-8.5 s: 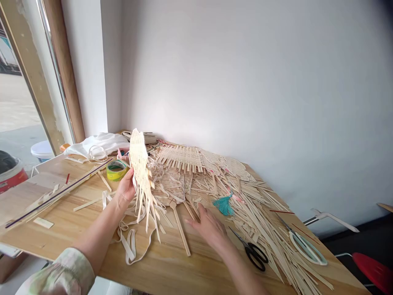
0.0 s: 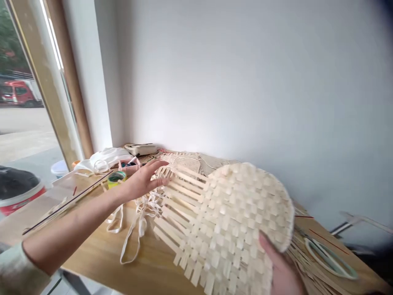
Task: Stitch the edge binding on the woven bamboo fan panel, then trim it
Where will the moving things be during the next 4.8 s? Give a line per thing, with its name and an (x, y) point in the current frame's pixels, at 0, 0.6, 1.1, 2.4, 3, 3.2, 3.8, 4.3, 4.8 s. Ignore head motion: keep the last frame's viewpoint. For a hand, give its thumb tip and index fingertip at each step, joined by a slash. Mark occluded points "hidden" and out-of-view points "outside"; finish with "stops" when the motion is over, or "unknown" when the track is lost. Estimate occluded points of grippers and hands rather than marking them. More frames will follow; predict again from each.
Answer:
woven bamboo fan panel: (233, 223) (220, 239) (191, 237) (195, 259) (183, 257) (182, 260) (180, 265) (177, 264) (174, 266)
left hand: (165, 181)/(169, 166) (213, 193)/(225, 184) (212, 197)/(212, 197) (161, 170)/(162, 174) (143, 181)/(141, 181) (166, 166)/(169, 166) (211, 215)/(214, 219) (208, 210)/(208, 215) (206, 209)/(204, 215)
right hand: (251, 244)/(250, 224) (256, 253)/(247, 243) (263, 256)/(238, 227) (247, 230)/(239, 216) (229, 228)/(223, 217) (224, 229)/(221, 217) (224, 233)/(221, 223) (221, 235)/(217, 224) (220, 236)/(215, 227)

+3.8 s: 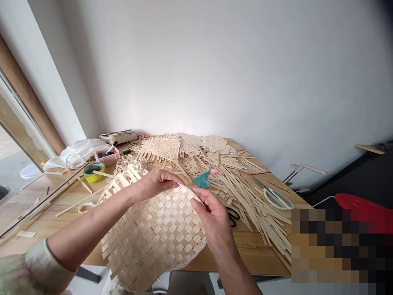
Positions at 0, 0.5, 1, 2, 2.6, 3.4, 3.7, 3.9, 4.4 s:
woven bamboo fan panel: (157, 232) (154, 232) (152, 234) (148, 238) (141, 222) (134, 195) (130, 195) (123, 193) (148, 207)
sewing needle with thread: hidden hidden hidden hidden hidden (183, 204) (197, 201) (212, 198) (223, 213)
left hand: (182, 186)/(185, 188) (179, 182)/(181, 186) (178, 181)/(177, 187) (172, 186)/(171, 191) (167, 187)/(171, 190) (168, 203)/(167, 211) (165, 208)/(161, 215) (162, 209)/(158, 212) (155, 223)/(161, 226)
right hand: (193, 198)/(192, 191) (191, 199)/(189, 192) (190, 201)/(188, 195) (188, 201)/(187, 196) (199, 195)/(182, 195) (189, 196)/(187, 199) (208, 188)/(208, 188) (223, 190)/(224, 189) (227, 212)/(225, 214)

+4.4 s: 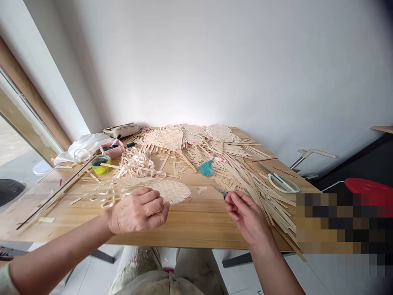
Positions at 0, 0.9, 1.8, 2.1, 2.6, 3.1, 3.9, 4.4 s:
woven bamboo fan panel: (154, 192) (162, 187) (173, 206) (172, 205) (176, 204) (192, 188) (169, 174) (145, 165)
cream edge binding ribbon: (107, 197) (151, 191) (162, 192) (166, 179) (150, 183) (138, 175) (103, 190) (103, 190)
sewing needle with thread: (226, 195) hidden hidden hidden hidden hidden hidden (191, 189)
left hand: (161, 205)/(166, 207) (198, 244)/(202, 240) (168, 170)/(175, 166) (174, 180)/(178, 170) (148, 152)/(146, 143) (120, 149)/(120, 143) (173, 197)/(187, 187) (165, 170)/(178, 170)
right hand: (230, 194)/(228, 196) (202, 202)/(200, 186) (196, 204)/(194, 194) (195, 202)/(193, 191) (205, 204)/(204, 190) (222, 202)/(225, 187) (196, 186)/(200, 185) (207, 181)/(193, 189)

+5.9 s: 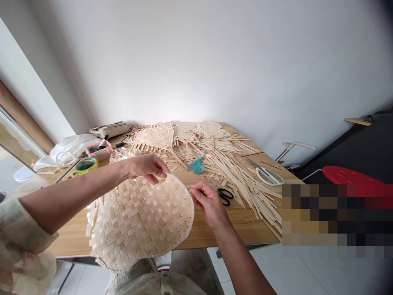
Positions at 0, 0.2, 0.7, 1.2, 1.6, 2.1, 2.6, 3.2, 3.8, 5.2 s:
woven bamboo fan panel: (141, 217) (138, 214) (147, 217) (147, 219) (151, 222) (154, 226) (157, 226) (157, 229) (158, 231) (156, 234)
sewing needle with thread: (192, 189) (194, 192) (170, 175) (166, 172) (166, 176) (170, 178) (171, 180) (169, 181) (168, 184) (173, 187)
left hand: (171, 181)/(169, 176) (166, 180)/(164, 177) (173, 179)/(173, 178) (165, 172)/(169, 177) (165, 175)/(168, 179) (173, 178)/(176, 181) (173, 179)/(174, 183) (172, 181)/(170, 185) (170, 183)/(169, 188) (176, 188)/(172, 192)
right hand: (191, 189)/(193, 195) (196, 191)/(196, 196) (181, 195)/(180, 185) (182, 192)/(179, 191) (183, 192)/(179, 191) (184, 193)/(180, 188) (186, 194)/(183, 187) (185, 196)/(182, 190) (186, 197)/(183, 192) (186, 199)/(183, 195)

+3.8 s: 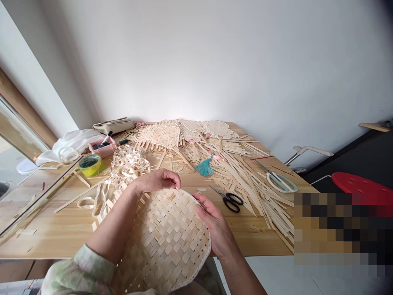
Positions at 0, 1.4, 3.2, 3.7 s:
woven bamboo fan panel: (166, 239) (164, 242) (175, 214) (177, 213)
left hand: (179, 187)/(178, 192) (185, 192)/(180, 196) (189, 193)/(183, 196) unknown

